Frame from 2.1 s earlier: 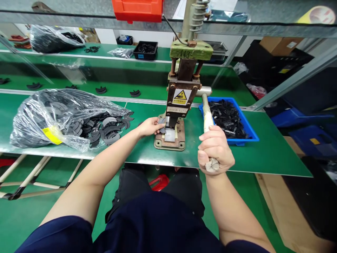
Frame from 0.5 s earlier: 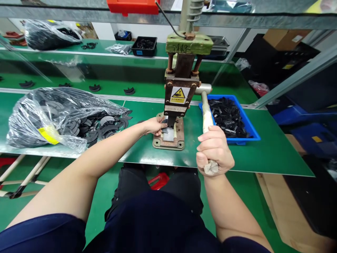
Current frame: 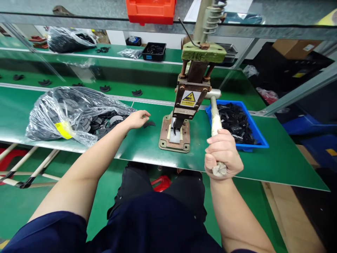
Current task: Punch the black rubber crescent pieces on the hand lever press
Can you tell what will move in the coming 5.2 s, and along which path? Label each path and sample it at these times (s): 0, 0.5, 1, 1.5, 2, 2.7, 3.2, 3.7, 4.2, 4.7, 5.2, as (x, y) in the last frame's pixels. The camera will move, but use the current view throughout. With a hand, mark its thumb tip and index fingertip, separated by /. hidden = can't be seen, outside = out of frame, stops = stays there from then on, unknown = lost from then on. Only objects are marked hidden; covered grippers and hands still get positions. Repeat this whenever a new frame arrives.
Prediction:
tape-wrapped press lever: (216, 125) (215, 125) (213, 124) (213, 124) (213, 125) (213, 124) (277, 84) stops
black rubber crescent: (175, 129) (175, 129) (175, 129) (175, 129) (175, 129) (175, 129) (165, 135) (164, 160) (159, 163) (162, 166) (157, 115)
black rubber crescent: (150, 124) (150, 121) (160, 122) (167, 124) (167, 125) (167, 127) (154, 135) (150, 159) (151, 164) (157, 168) (157, 117)
left hand: (150, 120)/(151, 117) (152, 122)/(151, 122) (163, 123)/(159, 125) (171, 127)/(167, 127) (172, 126)/(167, 128) (173, 127)/(167, 129) (164, 132)/(157, 136) (162, 157)/(156, 160) (160, 153)/(155, 152) (164, 158)/(157, 158) (158, 112)/(155, 114)
right hand: (205, 153)/(209, 158) (205, 152)/(210, 158) (206, 151)/(210, 158) (206, 152)/(209, 158) (207, 153)/(209, 158) (207, 153)/(209, 159) (214, 124)/(237, 103) (163, 160)/(165, 159) (167, 164)/(165, 160) (169, 167)/(166, 162) (194, 158)/(192, 152)

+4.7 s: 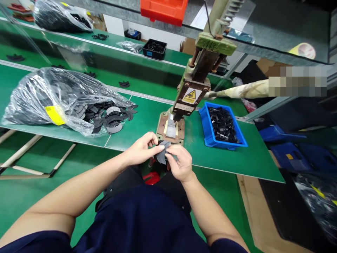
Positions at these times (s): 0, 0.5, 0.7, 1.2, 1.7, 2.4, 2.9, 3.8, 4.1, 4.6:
tape-wrapped press lever: (261, 89) (261, 89) (261, 89) (261, 89) (261, 89) (261, 89) (261, 89) (263, 89) (254, 100) (213, 122)
black rubber crescent: (165, 152) (158, 109) (163, 91) stops
black rubber crescent: (161, 153) (157, 111) (162, 91) stops
small black clip: hidden hidden hidden hidden (223, 129) (168, 153) (166, 154) (172, 121) (174, 124) (174, 124)
left hand: (164, 147)/(157, 148) (157, 107)/(154, 109) (161, 94)/(161, 97) (155, 114)/(154, 120) (154, 119)/(154, 125) (166, 158)/(169, 150) (165, 160)/(167, 154) (169, 119)/(164, 119) (171, 125)/(171, 125) (170, 125)/(171, 126)
right hand: (167, 156)/(165, 151) (188, 151)/(187, 146) (190, 153)/(189, 149) (225, 133)/(226, 133) (221, 127)/(225, 127) (173, 156)/(176, 144) (172, 157)/(175, 145) (293, 112)/(295, 81) (260, 91)/(247, 103) (202, 142)/(206, 149)

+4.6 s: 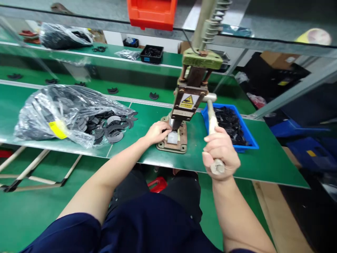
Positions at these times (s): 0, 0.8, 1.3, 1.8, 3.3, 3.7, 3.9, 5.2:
black rubber crescent: hidden (133, 117) (134, 118) (157, 128) (171, 130) stops
left hand: (170, 131)/(171, 131) (130, 116)/(134, 115) (133, 120)/(134, 117) (161, 128)/(155, 126) (155, 125)/(154, 125) (129, 114)/(127, 111) (132, 116)/(132, 109) (151, 126)/(149, 125)

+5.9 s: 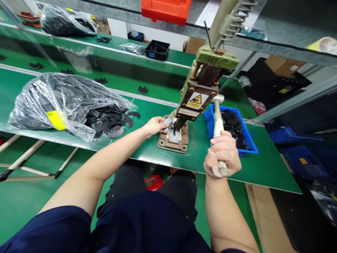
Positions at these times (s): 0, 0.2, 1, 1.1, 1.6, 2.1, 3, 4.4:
tape-wrapped press lever: (219, 128) (217, 128) (213, 126) (213, 125) (210, 124) (278, 94) (273, 95) (273, 95)
small black clip: hidden hidden hidden hidden hidden hidden (163, 153) (157, 124)
black rubber crescent: (175, 129) (175, 129) (175, 129) (175, 129) (175, 129) (172, 128) (162, 152) (158, 126)
black rubber crescent: (168, 122) (169, 124) (169, 124) (169, 124) (168, 124) (165, 127) (153, 149) (156, 126)
left hand: (172, 126)/(167, 124) (173, 126)/(168, 125) (173, 127)/(167, 126) (173, 127)/(167, 126) (174, 128)/(169, 127) (173, 126)/(167, 127) (163, 147)/(156, 147) (160, 122)/(155, 126)
right hand: (209, 151)/(212, 158) (209, 151)/(212, 158) (210, 152)/(212, 158) (210, 152)/(212, 158) (213, 142)/(215, 141) (236, 119)/(267, 101) (166, 155)/(166, 150) (182, 161)/(181, 153)

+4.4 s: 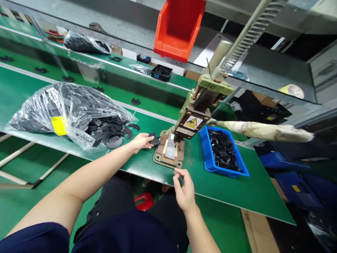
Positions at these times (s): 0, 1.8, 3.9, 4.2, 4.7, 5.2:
tape-wrapped press lever: (261, 131) (261, 131) (251, 148) (218, 152) (212, 149) (211, 149)
small black clip: (155, 138) (152, 108) stops
black rubber crescent: (155, 141) (152, 109) stops
black rubber crescent: (154, 141) (152, 110) stops
left hand: (158, 137)/(153, 140) (154, 145)/(154, 144) (170, 146)/(170, 146) (170, 146)/(170, 146) (167, 143)/(169, 142) (134, 129)/(138, 125)

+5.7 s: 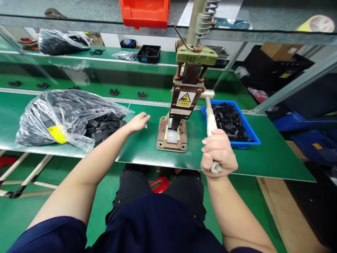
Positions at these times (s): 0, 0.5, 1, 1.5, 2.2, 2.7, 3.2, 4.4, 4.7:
tape-wrapped press lever: (212, 125) (211, 126) (210, 127) (213, 126) (213, 125) (212, 124) (213, 124) (214, 126) (262, 82)
black rubber crescent: (146, 124) (166, 127) stops
black rubber crescent: hidden hidden hidden hidden (119, 137) (149, 135) (164, 126) (166, 128) (163, 129)
left hand: (152, 117)/(148, 121) (173, 127)/(165, 125) (174, 128)/(167, 125) (173, 126)/(168, 127) (119, 142)/(115, 141) (151, 137)/(149, 138) (168, 128)/(163, 129) stops
right hand: (205, 153)/(205, 157) (205, 153)/(207, 158) (206, 154)/(206, 158) (204, 153)/(206, 157) (203, 152)/(206, 156) (204, 152)/(207, 157) (204, 152)/(207, 156) (203, 152)/(206, 157) (260, 96)/(298, 52)

